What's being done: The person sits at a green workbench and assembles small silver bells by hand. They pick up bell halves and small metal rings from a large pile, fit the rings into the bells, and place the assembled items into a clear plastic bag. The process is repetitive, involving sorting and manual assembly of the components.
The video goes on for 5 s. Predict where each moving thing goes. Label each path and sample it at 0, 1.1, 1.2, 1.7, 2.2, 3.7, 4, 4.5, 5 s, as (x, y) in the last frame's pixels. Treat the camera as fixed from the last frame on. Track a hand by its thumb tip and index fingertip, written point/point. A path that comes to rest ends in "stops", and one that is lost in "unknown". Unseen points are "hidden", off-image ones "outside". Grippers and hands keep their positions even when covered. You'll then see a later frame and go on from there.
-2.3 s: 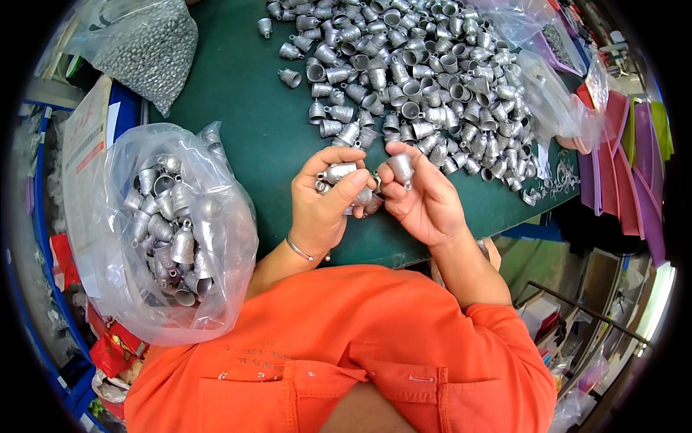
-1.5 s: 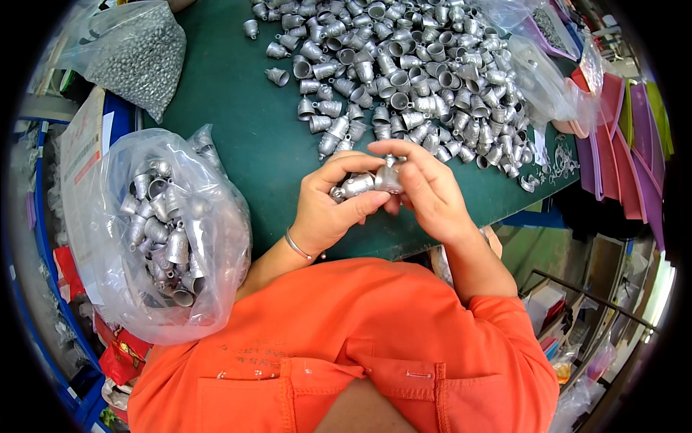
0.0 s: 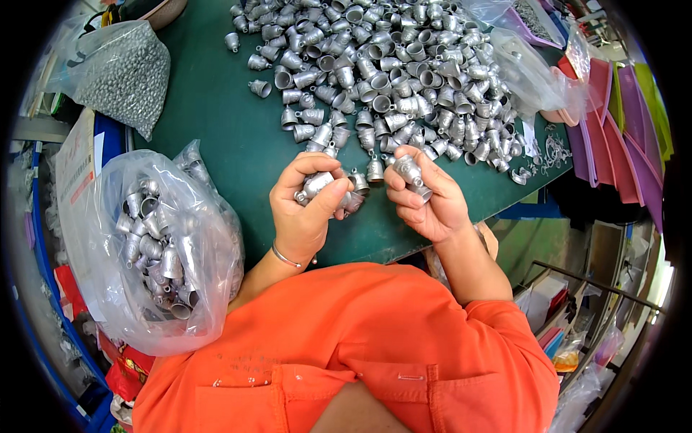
silver bell: hidden hidden hidden hidden (378, 184) (372, 205) (500, 157) hidden hidden
left hand: (339, 185)/(333, 165) (306, 185)/(325, 180) (300, 180)/(316, 175) (299, 173)/(304, 159) (330, 181)/(324, 165) (373, 219)/(370, 189) (364, 206)/(366, 186) (320, 216)/(307, 172) (356, 190)/(354, 164)
right hand: (427, 154)/(401, 150) (474, 240)/(471, 239) (475, 234)/(475, 233) (371, 198)/(360, 186) (380, 196)/(391, 187) (376, 218)/(384, 210) (490, 136)/(497, 128) (536, 91)/(542, 96) (419, 169)/(415, 153)

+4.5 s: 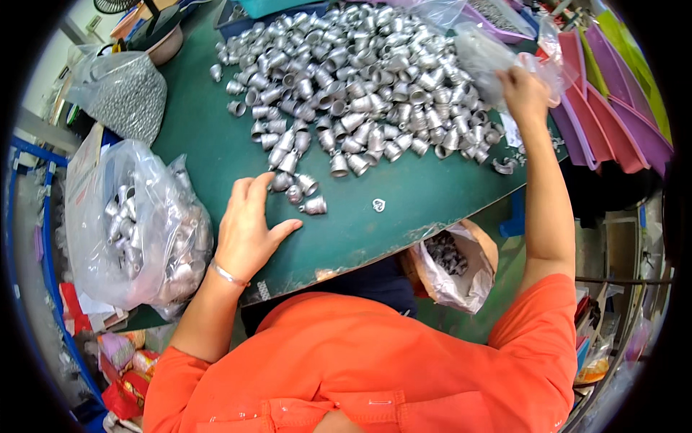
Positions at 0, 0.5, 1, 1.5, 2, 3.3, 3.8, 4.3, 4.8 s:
silver bell: (357, 165) (357, 165) (357, 165) (357, 165) (368, 171) (161, 191) hidden hidden hidden
silver bell: hidden hidden (370, 193) (350, 223) (301, 218) hidden (310, 187) (295, 211) (288, 207)
silver bell: (315, 206) (315, 206) (315, 206) (315, 206) (315, 206) (315, 206) (315, 206) (315, 206) (347, 196)
left hand: (289, 221)/(271, 175) (318, 189)/(312, 163) (335, 220)/(331, 197) (346, 232)/(347, 206) (307, 194)/(314, 188) (325, 188)/(334, 178) (280, 170)/(328, 166) (272, 171)/(309, 174) (273, 172)/(296, 177)
right hand: (499, 72)/(507, 77) (385, 168)/(376, 151) (385, 192)/(371, 173) (384, 189)/(368, 224) (370, 182)/(379, 159) (164, 228)/(145, 168) (344, 156)/(343, 138) (356, 179)/(364, 170) (352, 200)/(357, 179)

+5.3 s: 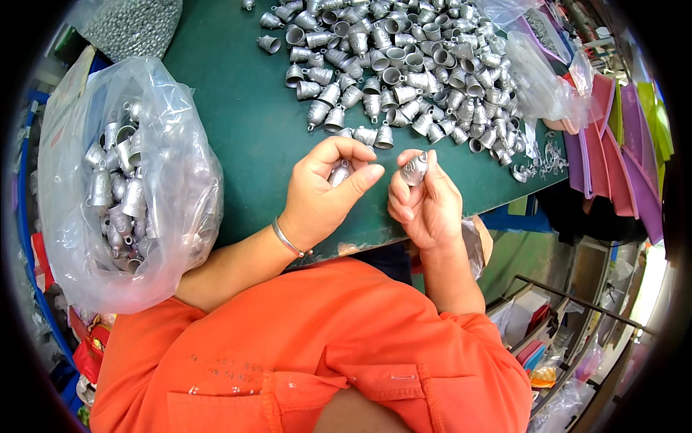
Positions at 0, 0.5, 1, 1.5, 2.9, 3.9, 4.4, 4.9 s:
silver bell: (414, 169) (337, 149) (328, 161) (356, 172) (354, 166) hidden hidden hidden
silver bell: (384, 136) (384, 136) (401, 147) (402, 161) hidden hidden hidden hidden
silver bell: (365, 153) (365, 153) (365, 153) hidden (381, 167) (340, 155) (351, 167) hidden
silver bell: (365, 135) (365, 135) (365, 135) (365, 135) (365, 135) (397, 150) (372, 159) (321, 117)
silver bell: hidden hidden (398, 128) (398, 128) (398, 128) (398, 128) (398, 128) (358, 143)
left hand: (377, 171)/(370, 156) (339, 140)/(345, 139) (343, 150)/(340, 146) (381, 178)/(374, 144) (381, 181)/(377, 153) (362, 156)/(345, 140) (368, 166)/(357, 139) (322, 127)/(309, 105)
right hand: (437, 151)/(404, 157) (407, 141)/(401, 120) (401, 165)/(409, 127) (423, 153)/(405, 159) (396, 152)/(381, 155) (411, 157)/(408, 121) (399, 141)/(383, 153) (360, 156)/(370, 125)

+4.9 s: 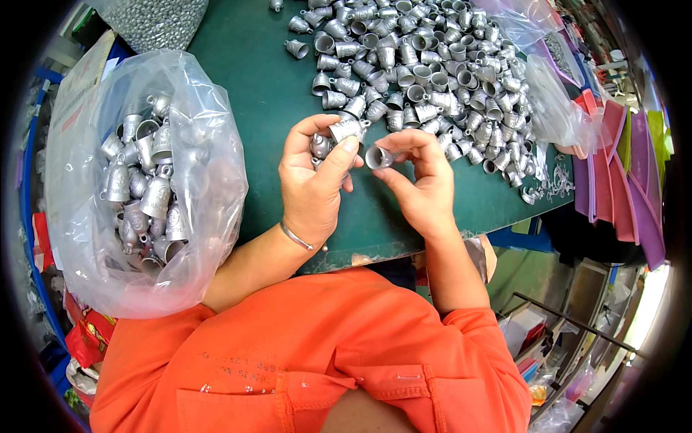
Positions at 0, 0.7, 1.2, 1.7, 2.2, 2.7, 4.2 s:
silver bell: (378, 158) (412, 159) (415, 169) (400, 207) (473, 267) hidden hidden
silver bell: hidden hidden hidden (422, 146) (422, 146) (422, 146) (425, 162)
silver bell: hidden hidden hidden (443, 142) (443, 142) (443, 144) (353, 169)
left hand: (348, 141)/(335, 117) (354, 145)/(342, 125) (355, 147)/(341, 124) (393, 213)/(399, 183) (363, 174)/(369, 156) (369, 174)/(370, 161) (376, 168)/(371, 166)
right hand: (379, 171)/(392, 142) (435, 158)/(404, 134) (400, 178)/(400, 148) (414, 158)/(380, 150) (493, 255)/(495, 247) (445, 161)/(452, 141) (419, 175)/(429, 150)

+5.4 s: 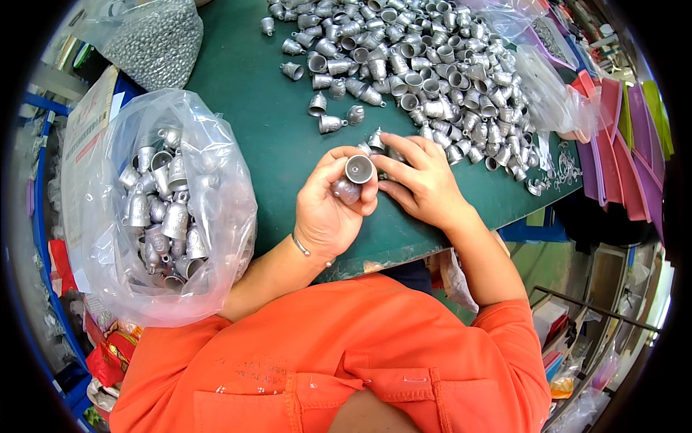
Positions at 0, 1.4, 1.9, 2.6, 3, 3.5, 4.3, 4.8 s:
silver bell: (359, 169) (387, 210) (374, 205) (392, 224) (372, 201) (369, 200) (365, 203) hidden
silver bell: (345, 191) (374, 217) (357, 206) (375, 226) (352, 208) (354, 209) hidden hidden
silver bell: hidden (404, 215) (383, 183) hidden hidden hidden hidden hidden
silver bell: hidden hidden (434, 194) (417, 225) (367, 170) (362, 173) (386, 196) hidden
silver bell: hidden (430, 167) (430, 167) (430, 167) (428, 174) (446, 183) (438, 196) (579, 88)
left hand: (339, 157)/(359, 152) (412, 224)/(414, 199) (360, 161)/(382, 164) (414, 236)/(414, 203) (361, 164)/(377, 160) (362, 167)/(372, 162) (400, 210)/(402, 188) (388, 191)/(390, 173)
right hand: (386, 184)/(378, 155) (420, 197)/(409, 201) (433, 205)/(430, 179) (419, 189)/(410, 200) (435, 190)/(439, 177) (458, 187)/(454, 165) (455, 180)/(435, 186) (576, 94)/(585, 89)

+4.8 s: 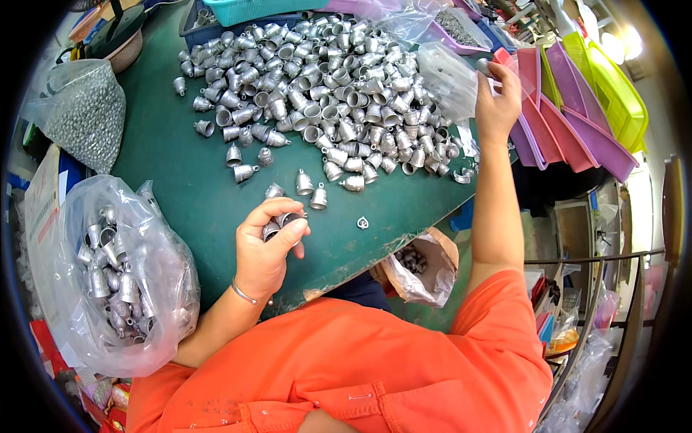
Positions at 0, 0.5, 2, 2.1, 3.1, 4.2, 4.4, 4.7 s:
silver bell: (353, 183) (317, 202) (344, 188) (344, 191) (349, 224) (335, 234) hidden hidden
silver bell: (304, 183) (304, 183) (304, 183) (301, 186) (353, 194) (331, 217) hidden hidden
silver bell: (319, 197) (319, 197) (319, 197) (319, 197) (319, 197) (325, 201) (337, 208) hidden
left hand: (301, 224)/(299, 207) (256, 206)/(262, 200) (262, 206)/(267, 199) (261, 207)/(266, 200) (250, 203)/(255, 196) (248, 202)/(253, 195) (244, 201)/(250, 194) (238, 199)/(244, 192)
right hand: (481, 74)/(489, 67) (335, 208)/(318, 199) (324, 194)/(322, 185) (316, 185)/(302, 179) (355, 163)/(336, 192) (334, 183)/(308, 196) (330, 177)/(318, 184) (284, 203)/(270, 196)

